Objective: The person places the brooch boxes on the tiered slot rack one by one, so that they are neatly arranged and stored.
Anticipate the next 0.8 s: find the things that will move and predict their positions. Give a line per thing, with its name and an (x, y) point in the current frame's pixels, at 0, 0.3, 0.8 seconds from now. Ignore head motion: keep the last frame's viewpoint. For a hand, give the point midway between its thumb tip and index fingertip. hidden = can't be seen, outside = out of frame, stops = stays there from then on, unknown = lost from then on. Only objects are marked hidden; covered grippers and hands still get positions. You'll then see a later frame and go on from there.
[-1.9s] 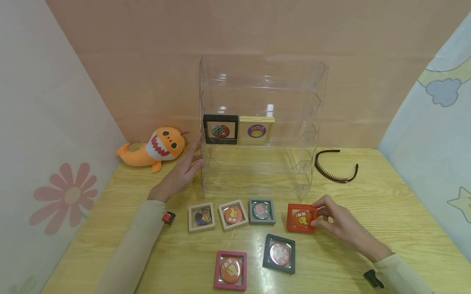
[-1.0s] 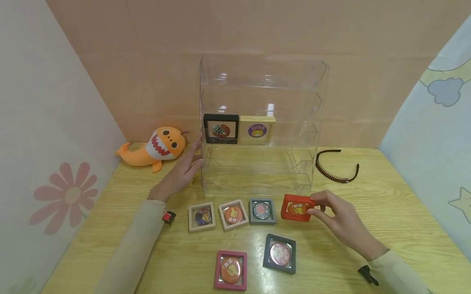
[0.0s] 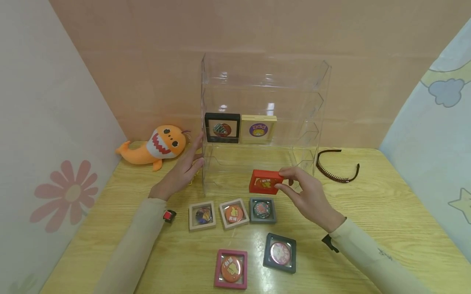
red brooch box: (266, 182) (257, 174) (248, 165)
right hand: (283, 183) (275, 175) (263, 164)

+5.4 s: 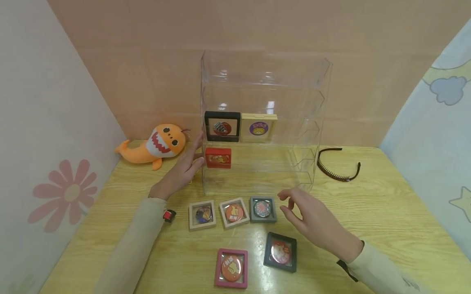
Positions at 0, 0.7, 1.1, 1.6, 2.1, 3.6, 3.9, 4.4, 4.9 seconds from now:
small black brooch box: (280, 252) (280, 252) (280, 252) (280, 252) (281, 252) (283, 247) (282, 235) (278, 210) (270, 195)
right hand: (285, 206) (293, 223) (295, 233) (293, 247) (293, 259) (299, 249) (297, 239) (295, 215) (287, 199)

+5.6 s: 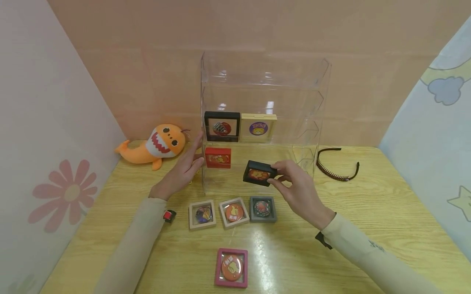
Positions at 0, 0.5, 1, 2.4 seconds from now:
small black brooch box: (259, 173) (254, 161) (249, 153) (243, 158)
right hand: (276, 176) (269, 162) (263, 152) (255, 157)

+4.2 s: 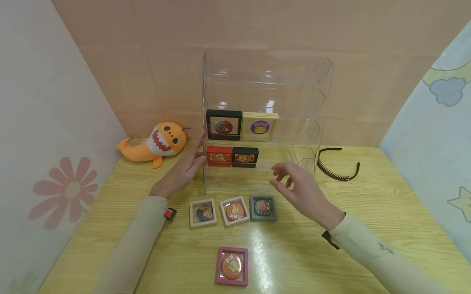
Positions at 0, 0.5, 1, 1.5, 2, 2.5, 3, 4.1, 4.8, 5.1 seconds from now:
blue-gray brooch box: (263, 207) (263, 207) (263, 207) (263, 207) (263, 208) (264, 208) (266, 211) (267, 210) (273, 199) (275, 190)
right hand: (276, 178) (280, 197) (283, 207) (280, 212) (277, 210) (278, 212) (281, 216) (282, 209) (291, 199) (295, 192)

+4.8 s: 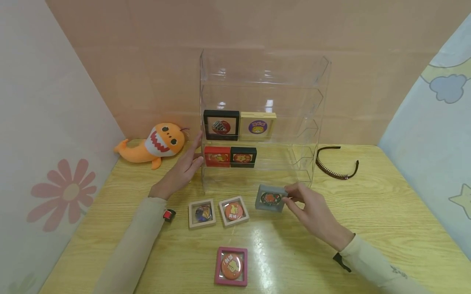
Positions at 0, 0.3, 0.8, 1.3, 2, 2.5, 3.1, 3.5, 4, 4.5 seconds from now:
blue-gray brooch box: (271, 198) (273, 190) (275, 174) (275, 159) (271, 153) (269, 157) stops
right hand: (289, 199) (293, 191) (295, 175) (295, 160) (288, 154) (285, 156) (286, 156) (292, 162) (293, 179) (289, 195)

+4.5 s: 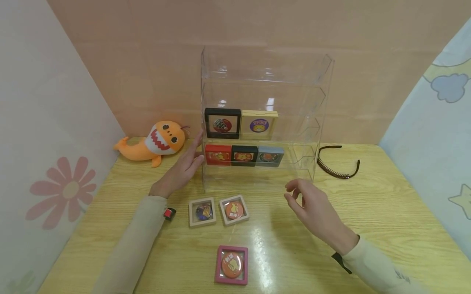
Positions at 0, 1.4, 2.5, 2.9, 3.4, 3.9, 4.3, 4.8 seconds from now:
pink brooch box: (232, 265) (232, 265) (232, 265) (232, 265) (235, 263) (236, 261) (244, 252) (254, 238)
right hand: (290, 195) (258, 252) (244, 272) (244, 272) (246, 264) (249, 258) (257, 251) (269, 238)

